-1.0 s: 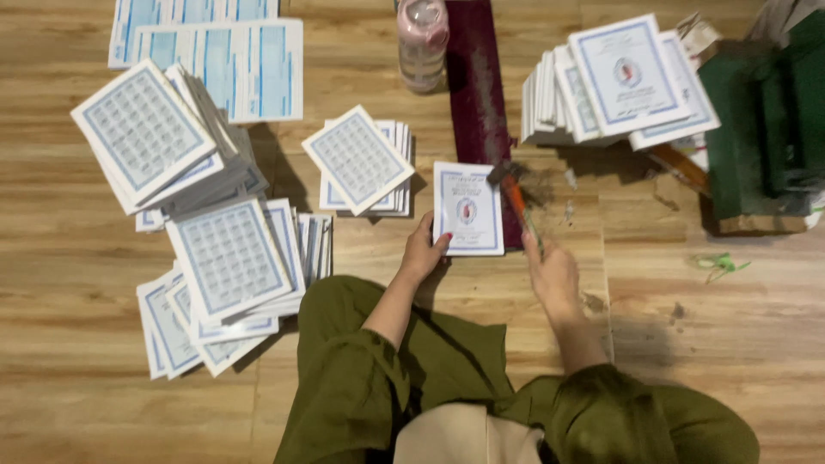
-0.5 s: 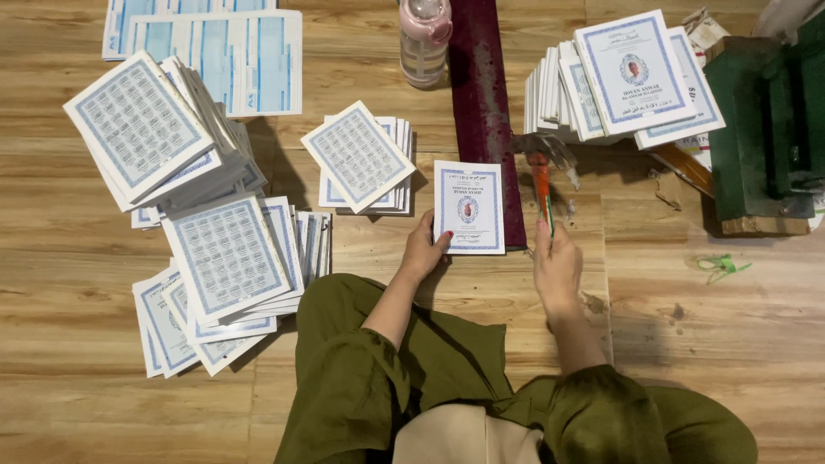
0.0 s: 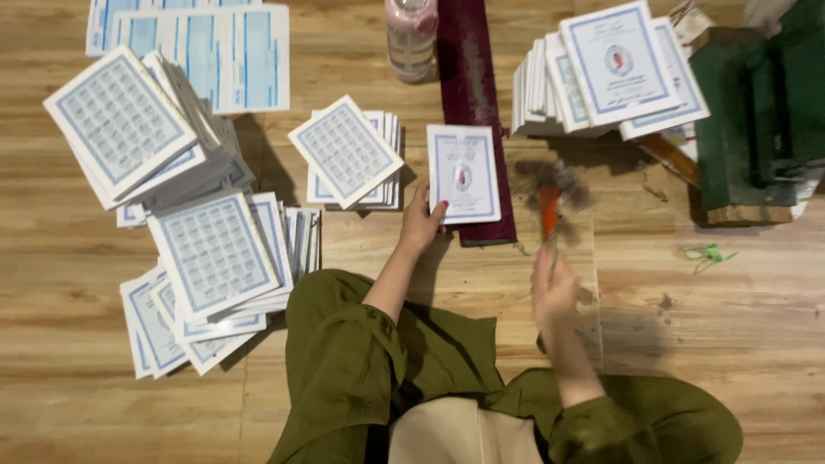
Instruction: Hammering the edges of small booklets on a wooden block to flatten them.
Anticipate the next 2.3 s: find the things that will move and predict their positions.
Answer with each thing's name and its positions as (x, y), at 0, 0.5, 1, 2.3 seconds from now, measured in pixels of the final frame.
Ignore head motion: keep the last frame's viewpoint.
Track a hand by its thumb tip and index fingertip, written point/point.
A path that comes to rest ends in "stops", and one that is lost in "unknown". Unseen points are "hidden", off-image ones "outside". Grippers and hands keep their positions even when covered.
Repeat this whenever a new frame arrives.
white booklet with blue border and emblem: (463, 174) (459, 178) (419, 191) (436, 230)
claw hammer with orange handle: (549, 217) (515, 241) (531, 241) (513, 248)
left hand: (446, 203)/(436, 181) (443, 203)/(434, 185) (406, 224)/(394, 205) (419, 255)/(407, 245)
right hand: (549, 253)/(535, 272) (517, 271)/(524, 286) (534, 272)/(537, 284) (514, 287)/(521, 286)

